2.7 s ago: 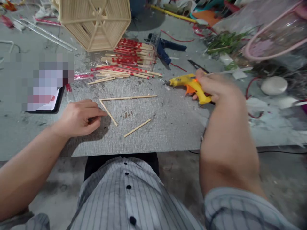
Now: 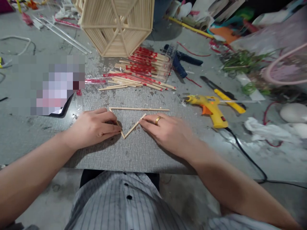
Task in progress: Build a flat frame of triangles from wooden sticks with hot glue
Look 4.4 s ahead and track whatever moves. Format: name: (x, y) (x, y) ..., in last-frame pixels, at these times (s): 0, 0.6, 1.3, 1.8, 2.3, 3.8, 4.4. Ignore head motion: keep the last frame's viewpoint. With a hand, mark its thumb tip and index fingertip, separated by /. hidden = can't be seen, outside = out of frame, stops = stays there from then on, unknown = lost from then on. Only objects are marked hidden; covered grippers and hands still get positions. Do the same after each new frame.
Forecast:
short wooden stick: (118, 125) (118, 123) (118, 126) (124, 135) stops
left hand: (119, 131)/(120, 132) (119, 131)/(119, 132) (119, 131)/(119, 131) (130, 113)/(121, 114) (131, 108)/(128, 108) (130, 102)/(130, 104) (137, 113)/(129, 113)
right hand: (148, 126)/(141, 124) (145, 125)/(137, 121) (145, 126)/(136, 121) (151, 109)/(148, 109) (148, 108)/(147, 109) (153, 108)/(150, 111) (150, 109)/(148, 113)

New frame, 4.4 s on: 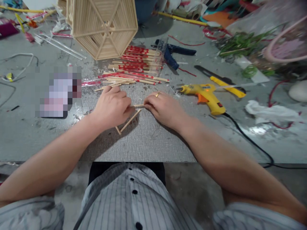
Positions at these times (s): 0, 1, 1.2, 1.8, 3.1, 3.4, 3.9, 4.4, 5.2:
short wooden stick: (130, 121) (135, 109) (134, 109) (134, 109) (128, 122) stops
short wooden stick: (118, 129) hidden hidden hidden (116, 127) (115, 125) (113, 121) stops
left hand: (132, 109)/(125, 110) (128, 113)/(125, 117) (129, 113)/(125, 117) (129, 112)/(124, 117) (117, 129)/(115, 130) (117, 128)/(118, 128) (99, 104)/(106, 104) (104, 105)/(109, 105) (103, 93)/(102, 96)
right hand: (145, 104)/(144, 108) (144, 104)/(143, 107) (144, 104)/(143, 108) (144, 104)/(143, 109) (129, 123)/(129, 125) (132, 121)/(129, 120) (146, 106)/(146, 107) (145, 107)/(145, 108) (213, 75)/(212, 75)

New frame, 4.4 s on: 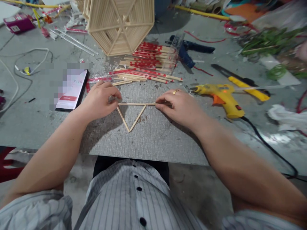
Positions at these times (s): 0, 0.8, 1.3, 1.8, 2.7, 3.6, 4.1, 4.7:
yellow hot glue gun: (223, 94) (223, 94) (221, 93) (226, 80) (194, 88) (184, 96) (181, 98) (181, 99)
left hand: (114, 101)/(118, 101) (114, 89)/(112, 91) (110, 85)/(108, 88) (111, 88)/(110, 90) (132, 114)/(138, 116) (135, 118)/(139, 117) stops
right hand: (155, 105)/(155, 106) (234, 73)/(233, 74) (208, 99)/(219, 100) (221, 87)/(221, 88) (187, 101)/(183, 94) (175, 108)/(178, 105) (175, 111)/(172, 104) (174, 113)/(172, 103)

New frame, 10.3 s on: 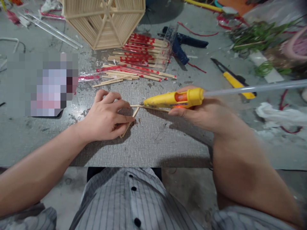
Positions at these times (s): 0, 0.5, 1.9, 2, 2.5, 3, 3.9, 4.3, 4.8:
yellow hot glue gun: (175, 98) (181, 100) (177, 97) (177, 97) (178, 97) (177, 97) (175, 99) (174, 101) (174, 101)
left hand: (128, 122)/(133, 121) (126, 122)/(133, 119) (130, 123)/(134, 121) (129, 122)/(134, 121) (129, 122)/(133, 122) (122, 116)/(127, 113) (128, 123)/(132, 122) stops
right hand: (169, 112)/(173, 103) (174, 115)/(179, 108) (169, 111)/(173, 104) (169, 110)/(173, 104) (171, 109)/(169, 105) stops

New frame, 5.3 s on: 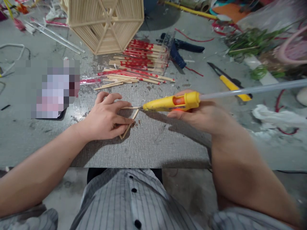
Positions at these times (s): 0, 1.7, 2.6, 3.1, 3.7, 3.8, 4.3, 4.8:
yellow hot glue gun: (173, 102) (212, 93) (209, 99) (212, 102) stops
left hand: (128, 124)/(132, 124) (110, 100)/(114, 99) (108, 98)/(112, 98) (108, 97)/(111, 96) (103, 91)/(103, 91) (108, 94)/(107, 94) (121, 106)/(120, 105) (123, 105)/(121, 107)
right hand: (166, 114)/(172, 108) (209, 72)/(200, 90) (197, 82)/(205, 96) (206, 80)/(210, 87) (165, 96)/(161, 97) (158, 102)/(155, 102) (152, 105)/(149, 108) (152, 103)/(150, 109)

